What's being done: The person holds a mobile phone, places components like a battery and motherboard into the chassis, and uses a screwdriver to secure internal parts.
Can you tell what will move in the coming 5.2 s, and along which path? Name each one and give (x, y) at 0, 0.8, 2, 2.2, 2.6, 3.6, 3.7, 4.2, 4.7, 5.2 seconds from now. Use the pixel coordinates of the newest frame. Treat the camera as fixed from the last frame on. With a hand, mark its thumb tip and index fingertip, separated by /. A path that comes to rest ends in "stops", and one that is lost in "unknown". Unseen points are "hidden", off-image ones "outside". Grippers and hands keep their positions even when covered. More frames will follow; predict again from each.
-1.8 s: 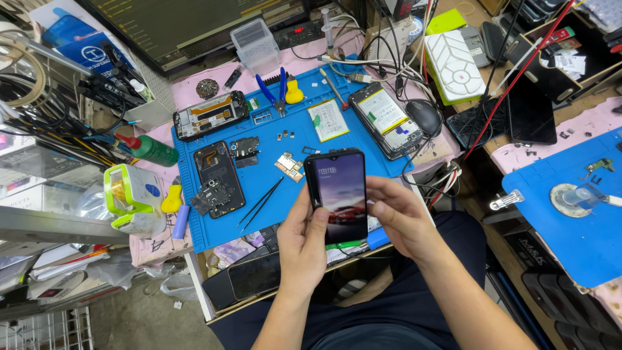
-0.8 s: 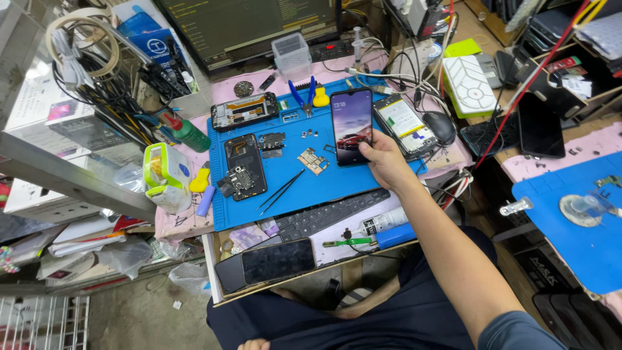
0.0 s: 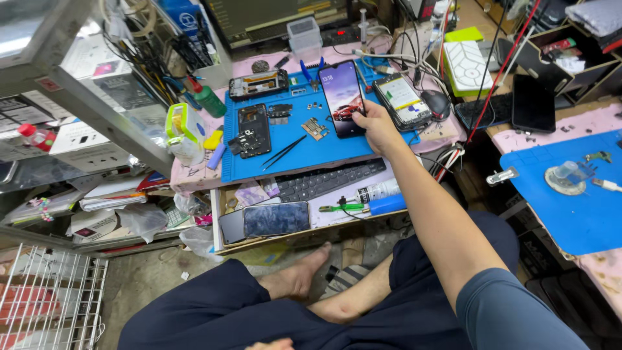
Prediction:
smartphone with open back: (344, 99) (351, 94) (342, 102) (342, 99) (344, 97) (360, 89) (357, 92) (355, 93) (366, 81) (363, 87)
black motherboard cover: (244, 144) (244, 144) (244, 144) (243, 138) (242, 124) (234, 125) stops
left hand: (275, 324)/(272, 322) (293, 313)/(291, 309) (251, 125)/(241, 103) (262, 124)/(251, 103) (255, 121)/(250, 107) (245, 113)/(242, 111) (246, 114)/(243, 111) (246, 112)/(245, 108) stops
right hand: (351, 114)/(346, 105) (359, 108)/(351, 97) (350, 116)/(343, 109) (352, 113)/(343, 107) (354, 111)/(346, 106) (367, 107)/(359, 95) (364, 109)/(357, 95) (364, 110)/(354, 99) (390, 89)/(358, 90) (385, 101)/(361, 94)

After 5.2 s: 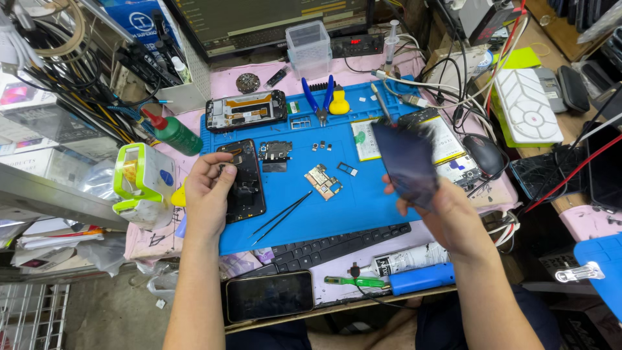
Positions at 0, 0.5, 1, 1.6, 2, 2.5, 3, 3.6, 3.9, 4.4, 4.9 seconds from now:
smartphone with open back: (406, 163) (356, 212) (352, 213) (355, 216) (355, 216) (355, 216) (355, 216) (353, 225) (359, 231) (356, 280) (351, 272)
black motherboard cover: (220, 172) (212, 173) (218, 170) (315, 262) (348, 261) (390, 207) (386, 203) (382, 213) (393, 192) (383, 200) (383, 201)
left hand: (232, 167)/(230, 157) (222, 170)/(218, 155) (216, 173)/(200, 160) (303, 279)/(293, 268) (348, 277)/(341, 264) (307, 246)/(304, 224) (320, 251)/(304, 233) (350, 237)/(361, 236) (351, 239)/(361, 241) (334, 275)/(344, 264) (325, 273)/(317, 267)
right hand: (441, 190)/(398, 163) (375, 239)/(353, 209) (370, 238)/(349, 210) (366, 280)/(349, 222) (364, 284)/(346, 237) (385, 234)/(388, 188) (380, 226)/(385, 184) (378, 238)/(382, 192) (384, 215)/(399, 172) (378, 210)/(392, 182) (350, 270)/(343, 217)

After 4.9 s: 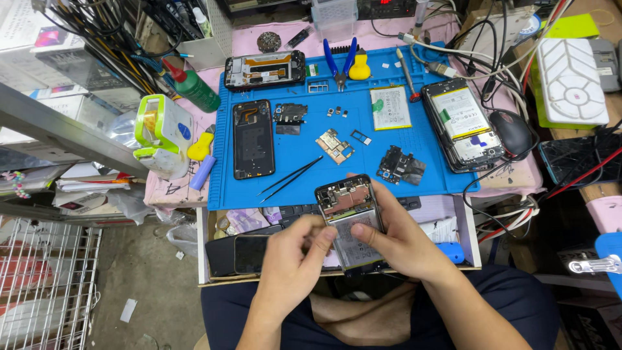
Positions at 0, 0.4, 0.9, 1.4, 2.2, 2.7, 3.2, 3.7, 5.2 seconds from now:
smartphone with open back: (354, 226) (347, 231) (347, 231) (347, 230) (342, 233) (340, 236) (313, 237) (321, 247) (343, 258)
black motherboard cover: (401, 166) (401, 166) (401, 166) (401, 166) (401, 166) (401, 166) (401, 166) (396, 168) (343, 235)
left hand: (329, 230)/(323, 224) (308, 215)/(309, 198) (308, 211)/(309, 201) (310, 210)/(307, 197) (335, 215)/(329, 199) (340, 212)/(332, 193) (304, 217)/(303, 201) (314, 229)/(313, 222) (302, 222)/(336, 211)
right hand: (354, 228)/(354, 178) (350, 235)/(359, 173) (349, 237)/(353, 183) (351, 239)/(355, 185) (350, 244)/(354, 193) (346, 243)/(363, 178) (383, 202)/(382, 169) (390, 176)/(393, 139) (359, 225)/(358, 216)

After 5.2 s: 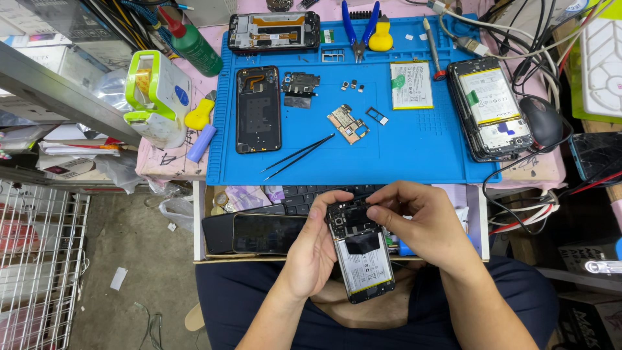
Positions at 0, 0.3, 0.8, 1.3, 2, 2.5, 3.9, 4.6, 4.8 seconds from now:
smartphone with open back: (361, 250) (362, 251) (363, 252) (363, 258) (359, 264) (356, 264) (350, 270) (290, 253) (277, 249)
black motherboard cover: (354, 222) (357, 223) (358, 224) (361, 233) (360, 245) (353, 236) (345, 238) (273, 224) (260, 218)
left hand: (312, 205)/(349, 195) (333, 229)/(351, 197) (349, 240)/(355, 201) (350, 246)/(357, 205) (351, 234)/(355, 230) (360, 234)/(360, 223) (350, 229)/(349, 226) (284, 213)/(283, 215) (270, 210)/(271, 212)
right hand: (371, 213)/(371, 203) (373, 214)/(373, 202) (372, 216)/(377, 198) (375, 226)/(379, 204) (373, 245)/(375, 234) (372, 227)/(367, 221) (370, 225)/(358, 215) (368, 147)/(366, 139) (375, 127)/(380, 119)

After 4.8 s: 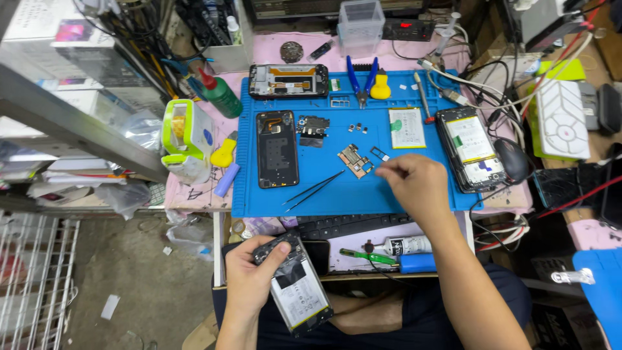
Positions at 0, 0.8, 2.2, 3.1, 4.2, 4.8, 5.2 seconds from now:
smartphone with open back: (294, 284) (315, 282) (309, 280) (334, 280) (340, 289) stops
black motherboard cover: (281, 257) (305, 255) (299, 255) (321, 253) (329, 263) stops
slim screwdriver with red cap: (423, 96) (427, 92) (310, 182) (381, 231) (386, 246) (390, 247) (386, 250)
left hand: (287, 246)/(286, 247) (308, 245)/(308, 247) (303, 242)/(303, 242) (327, 238)/(323, 225) (335, 248)/(335, 241) stops
right hand: (380, 171)/(385, 163) (430, 105)/(440, 106) (313, 187)/(312, 180) (392, 239)/(391, 227) (396, 253)/(396, 241) (399, 253)/(398, 242) (398, 259)/(396, 249)

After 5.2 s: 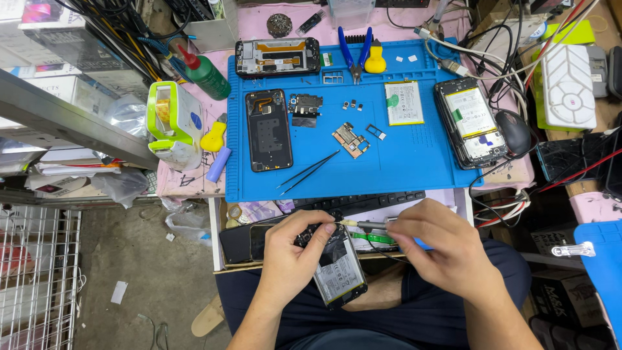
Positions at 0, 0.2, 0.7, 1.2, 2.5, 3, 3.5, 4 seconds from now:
smartphone with open back: (335, 264) (335, 263) (332, 259) (331, 261) (394, 190) (385, 189) (392, 188) (389, 173)
black motherboard cover: (325, 241) (324, 240) (321, 235) (321, 236) (404, 163) (403, 164) (408, 164) (398, 153)
slim screwdriver with red cap: (383, 226) (382, 231) (386, 232) (382, 233) (440, 149) (445, 144) (444, 143) (427, 139)
left hand: (331, 226)/(330, 219) (331, 226)/(330, 215) (330, 228)/(323, 200) (333, 229)/(324, 202) (411, 158)/(409, 151) (412, 161)/(416, 150) (413, 161)/(412, 154) (410, 179)/(396, 150)
right hand: (396, 234)/(393, 224) (392, 242)/(391, 231) (395, 245)/(394, 230) (390, 245)/(391, 230) (446, 139)/(444, 122) (441, 139)/(446, 121) (444, 140)/(446, 125) (429, 132)/(428, 116)

